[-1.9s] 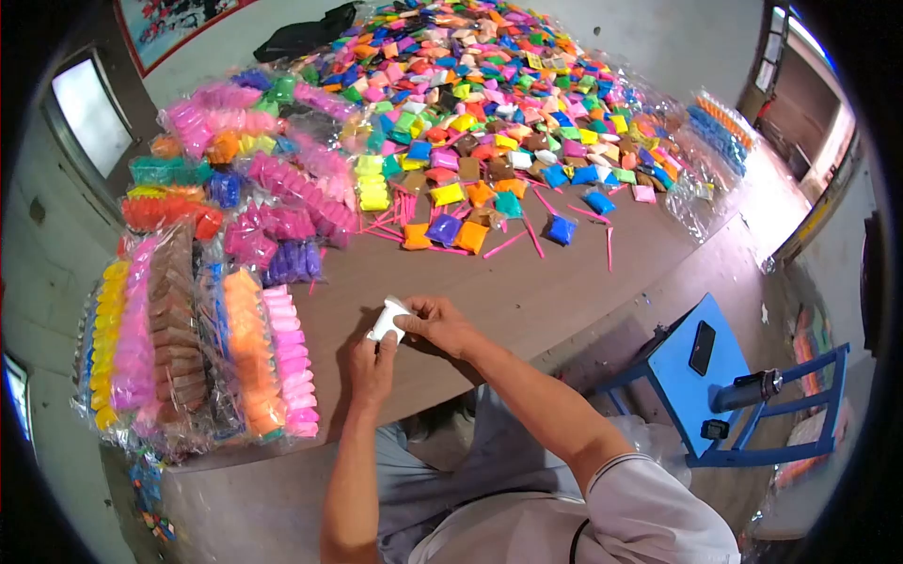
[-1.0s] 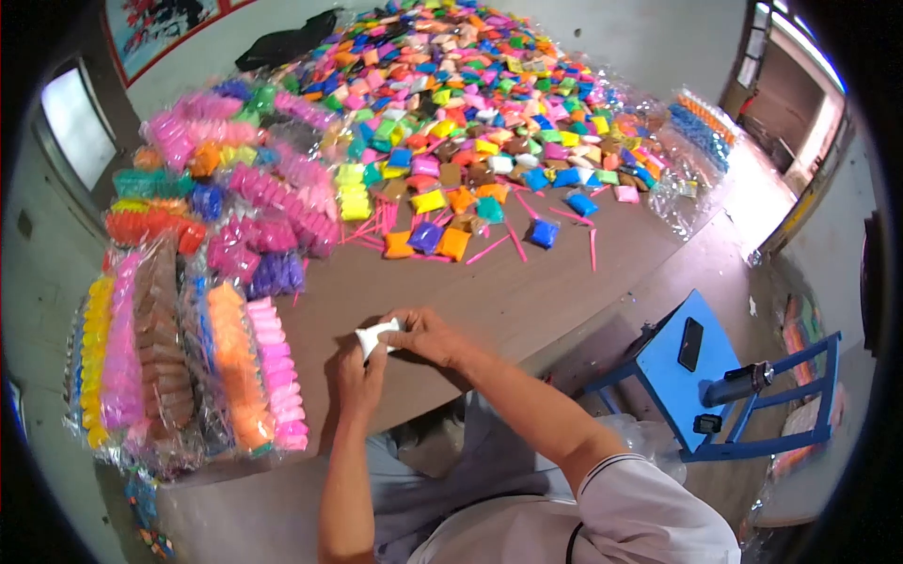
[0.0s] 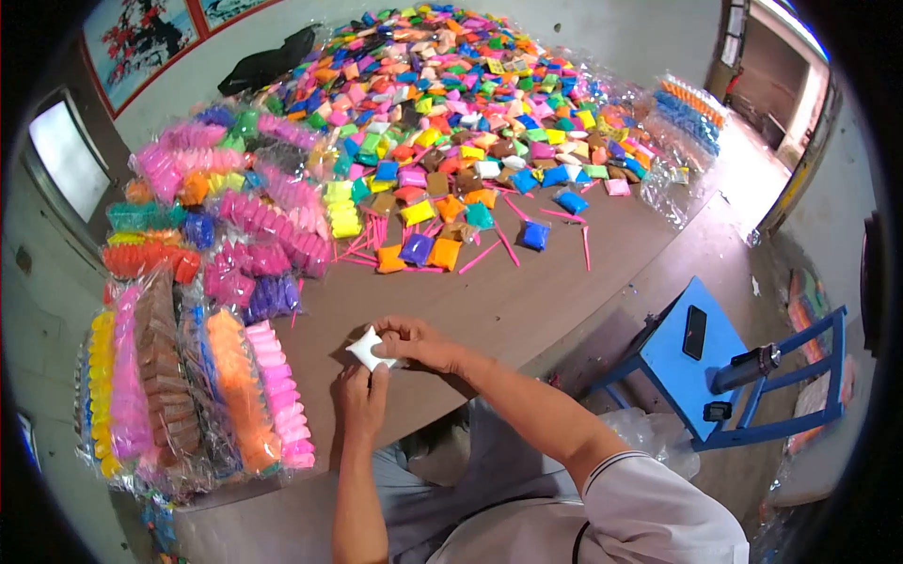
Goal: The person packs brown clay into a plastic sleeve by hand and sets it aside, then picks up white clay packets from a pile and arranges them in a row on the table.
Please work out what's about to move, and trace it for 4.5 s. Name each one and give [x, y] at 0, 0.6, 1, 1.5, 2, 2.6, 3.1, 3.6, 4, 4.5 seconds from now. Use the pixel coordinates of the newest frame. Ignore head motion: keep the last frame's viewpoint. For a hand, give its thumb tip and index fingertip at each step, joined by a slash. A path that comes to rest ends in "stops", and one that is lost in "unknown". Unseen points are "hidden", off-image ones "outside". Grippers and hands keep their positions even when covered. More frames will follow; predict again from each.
white clay packet: [371, 350] [378, 352] [381, 353] [379, 354] [370, 334] [320, 358] [310, 360] stops
left hand: [384, 368]/[382, 366] [388, 371]/[384, 369] [382, 370]/[379, 371] [377, 367]/[376, 374] [379, 368]/[380, 379] [392, 376]/[385, 380] [393, 378]/[387, 379] [397, 380]/[390, 386] stops
right hand: [379, 346]/[376, 344] [373, 353]/[369, 356] [374, 351]/[369, 350] [373, 357]/[374, 361] [367, 327]/[365, 335] [319, 355]/[315, 338] [319, 368]/[311, 353] [312, 343]/[324, 343] [454, 205]/[454, 204] [564, 150]/[566, 147]

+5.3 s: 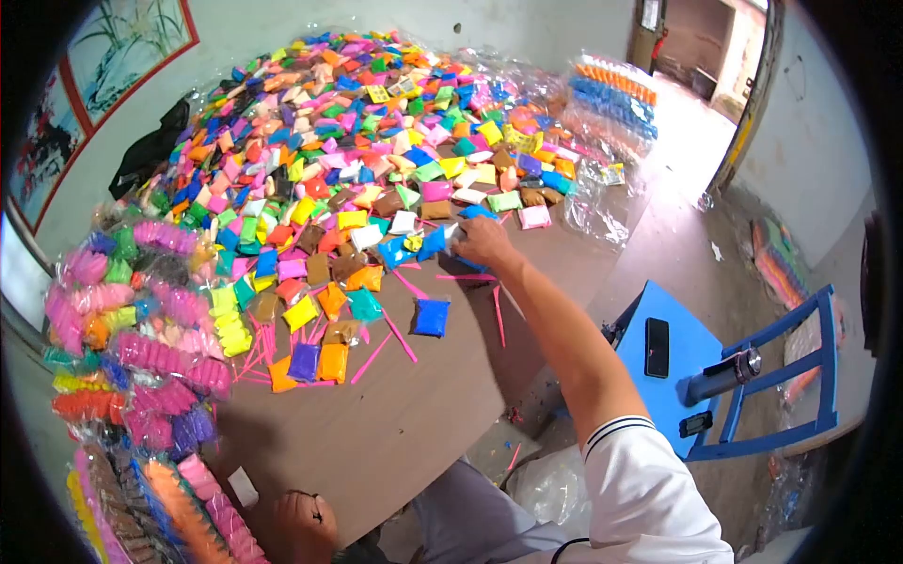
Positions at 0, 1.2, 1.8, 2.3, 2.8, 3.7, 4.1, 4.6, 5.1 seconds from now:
white clay packet: [453, 235] [293, 501] [298, 501] [305, 502] [310, 492] [307, 504] stops
left hand: [320, 501]/[317, 511] [305, 506]/[303, 497] [307, 503]/[305, 499] [303, 494]/[305, 490] [302, 493]/[303, 490] [298, 505]/[300, 501] [293, 506]/[298, 504] [307, 502]/[309, 504] [291, 504]/[302, 508]
right hand: [451, 243]/[460, 229] [306, 502]/[295, 489] [304, 490]/[303, 488] [302, 491]/[313, 495] [303, 502]/[308, 495] [308, 504]/[304, 496] [312, 504]/[298, 484] [312, 493]/[300, 478] [305, 499]/[297, 483]

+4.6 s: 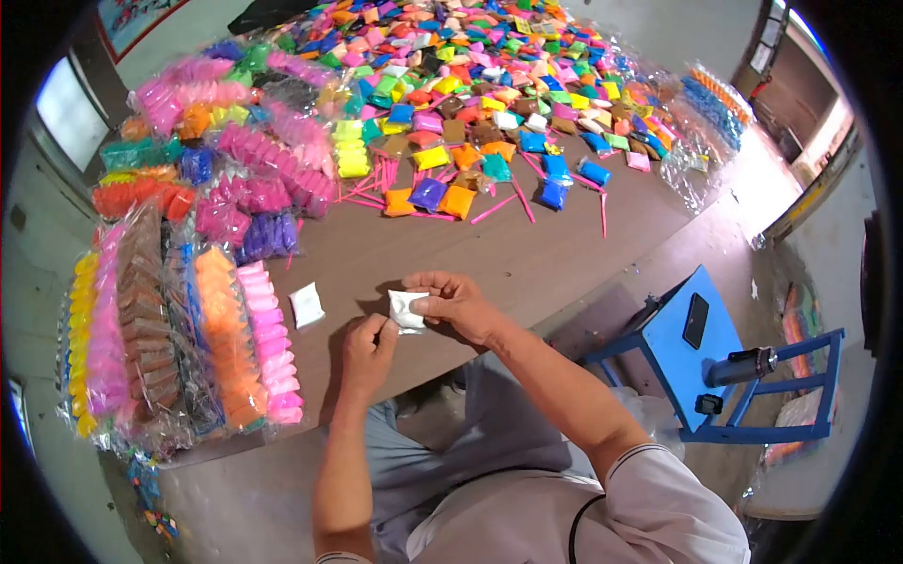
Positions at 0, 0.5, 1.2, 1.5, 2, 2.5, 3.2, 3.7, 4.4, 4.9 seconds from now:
white clay packet: [406, 310] [404, 310] [401, 325] [403, 300] [391, 308] [388, 303] [332, 292] stops
left hand: [393, 323]/[386, 332] [380, 316]/[381, 332] [389, 319]/[392, 317] [376, 314]/[385, 330] [385, 318]/[392, 326] [386, 319]/[387, 337] [399, 333]/[389, 344] [400, 333]/[390, 347] [405, 339]/[395, 349] [405, 338]/[397, 343]
right hand: [417, 303]/[404, 289] [403, 310]/[392, 298] [407, 350]/[382, 317] [404, 321]/[394, 306] [396, 312]/[395, 322] [390, 302]/[393, 311] [334, 287]/[329, 267] [334, 288]/[335, 284] [558, 134]/[555, 124] [547, 122]/[547, 121]

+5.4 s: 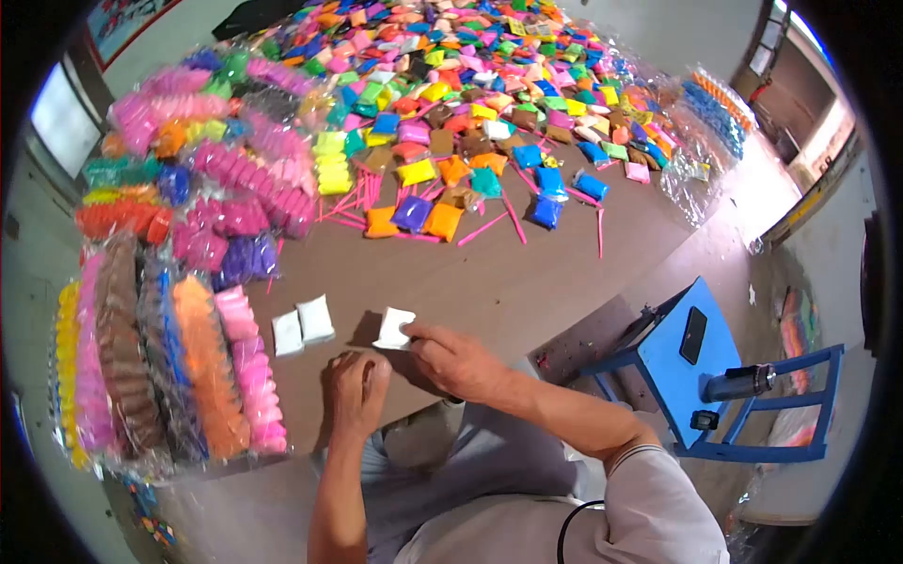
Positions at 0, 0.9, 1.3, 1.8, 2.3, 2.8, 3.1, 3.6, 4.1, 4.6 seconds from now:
white clay packet: [395, 329] [375, 332] [387, 344] [386, 348] [389, 350] [388, 345] [381, 340] stops
left hand: [389, 367]/[379, 370] [358, 357]/[370, 372] [364, 357]/[370, 370] [368, 363]/[375, 373] [373, 369]/[380, 378] [373, 368]/[380, 377] [368, 366]/[378, 375] stops
right hand: [421, 360]/[419, 349] [379, 331]/[396, 316] [391, 339]/[389, 330] [384, 350]/[376, 342] [387, 343]/[378, 342] [383, 347]/[376, 343] [386, 342]/[373, 334] [382, 342]/[370, 344] [373, 362]/[370, 354] [380, 341]/[387, 355]

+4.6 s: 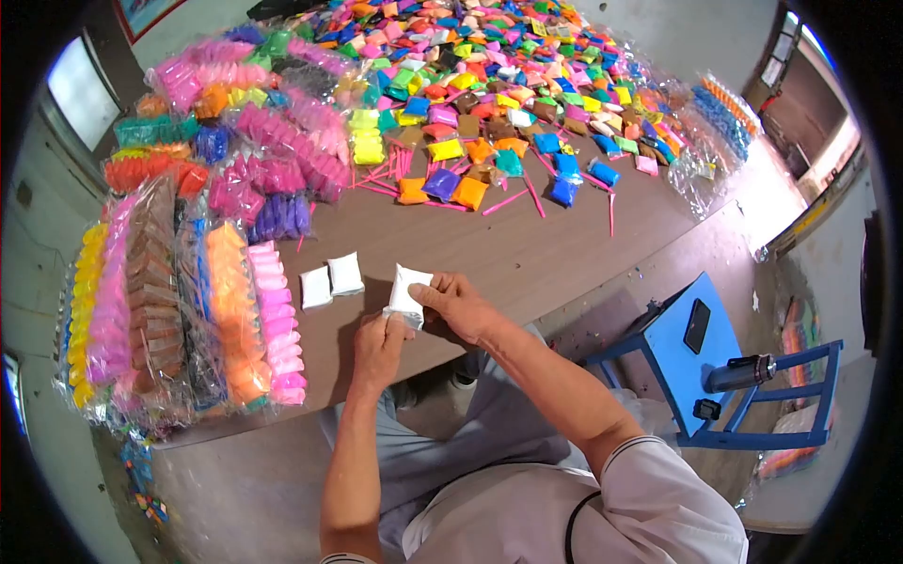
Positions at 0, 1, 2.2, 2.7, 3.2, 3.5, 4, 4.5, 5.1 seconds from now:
white clay packet: [408, 293] [409, 293] [378, 266] [363, 265] [370, 264] stops
white clay packet: [519, 117] [519, 117] [519, 117] [519, 117] [519, 117] [519, 117] [519, 117] [521, 111] [428, 298]
left hand: [394, 316]/[405, 330] [395, 317]/[406, 333] [409, 329]/[403, 339] [413, 328]/[405, 341] [415, 329]/[405, 340] [413, 329]/[405, 342] [414, 328]/[404, 340] [419, 324]/[411, 336] [422, 322]/[409, 333]
right hand: [412, 288]/[417, 304] [401, 301]/[405, 312] [376, 269]/[381, 240] [365, 269]/[357, 239] [356, 282]/[345, 255] [431, 210]/[429, 195] [540, 123]/[538, 108] [522, 119]/[527, 107] [430, 306]/[418, 294]

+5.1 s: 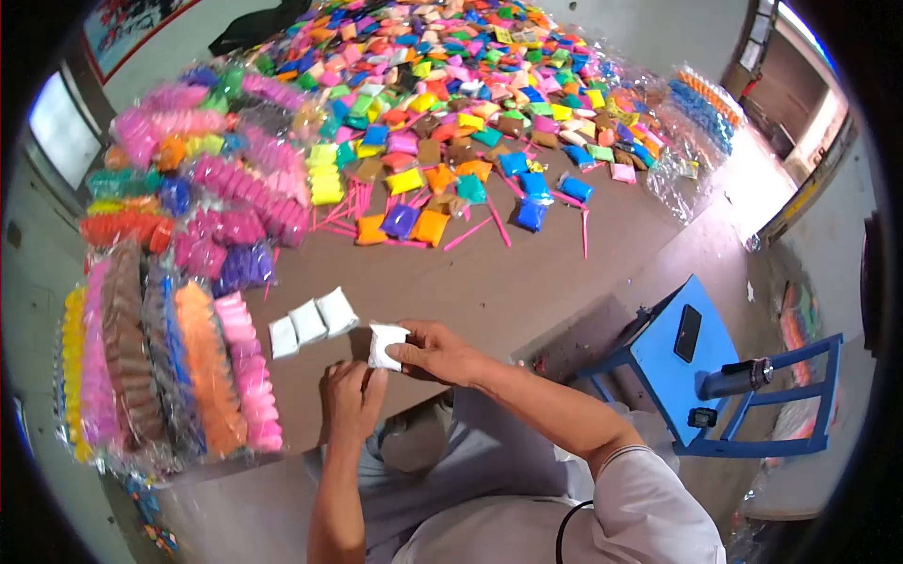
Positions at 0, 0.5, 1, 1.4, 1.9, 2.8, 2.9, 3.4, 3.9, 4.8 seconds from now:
white clay packet: [387, 347] [384, 363] [378, 366] [376, 360] [380, 384] [378, 364] [381, 357] [382, 364] [379, 345] [366, 297]
right hand: [388, 356]/[378, 343] [384, 367]/[376, 355] [384, 362]/[378, 355] [381, 366]/[383, 368] [382, 384]/[377, 373] [369, 370]/[361, 362] [372, 361]/[363, 355] [377, 369]/[375, 367] [379, 343]/[372, 333] [367, 297]/[367, 276]

